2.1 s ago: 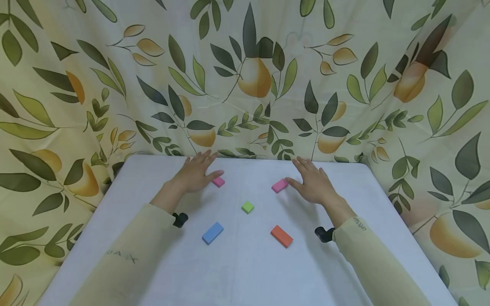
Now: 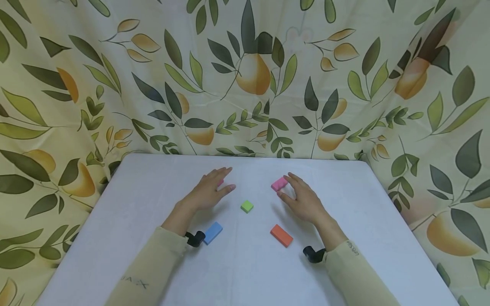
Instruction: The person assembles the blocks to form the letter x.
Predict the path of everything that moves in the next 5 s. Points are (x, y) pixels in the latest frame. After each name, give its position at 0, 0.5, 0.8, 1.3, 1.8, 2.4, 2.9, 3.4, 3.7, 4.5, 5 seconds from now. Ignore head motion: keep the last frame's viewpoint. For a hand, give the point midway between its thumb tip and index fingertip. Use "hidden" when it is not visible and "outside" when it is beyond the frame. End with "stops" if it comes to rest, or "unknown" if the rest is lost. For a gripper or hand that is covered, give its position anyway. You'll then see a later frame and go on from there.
left hand: (242, 176) (245, 183) (247, 187) (249, 194) (252, 196) (253, 200) stops

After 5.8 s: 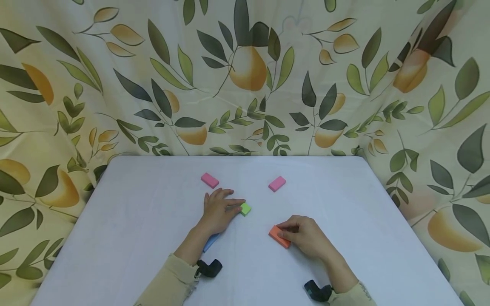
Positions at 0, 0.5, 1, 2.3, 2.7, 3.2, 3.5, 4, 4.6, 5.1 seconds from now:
orange rectangular block: (279, 237) (278, 236) (276, 235) (272, 231) (270, 230) (269, 228) (267, 227) (265, 226) stops
right hand: (286, 231) (285, 230) (283, 228) (279, 225) (278, 224) (276, 222) (275, 221) (273, 220) stops

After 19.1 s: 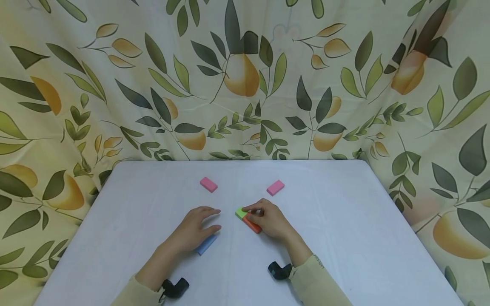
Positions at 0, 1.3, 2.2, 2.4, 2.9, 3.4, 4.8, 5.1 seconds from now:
left hand: (229, 218) (218, 231) (215, 236) (215, 236) (215, 237) (216, 237) stops

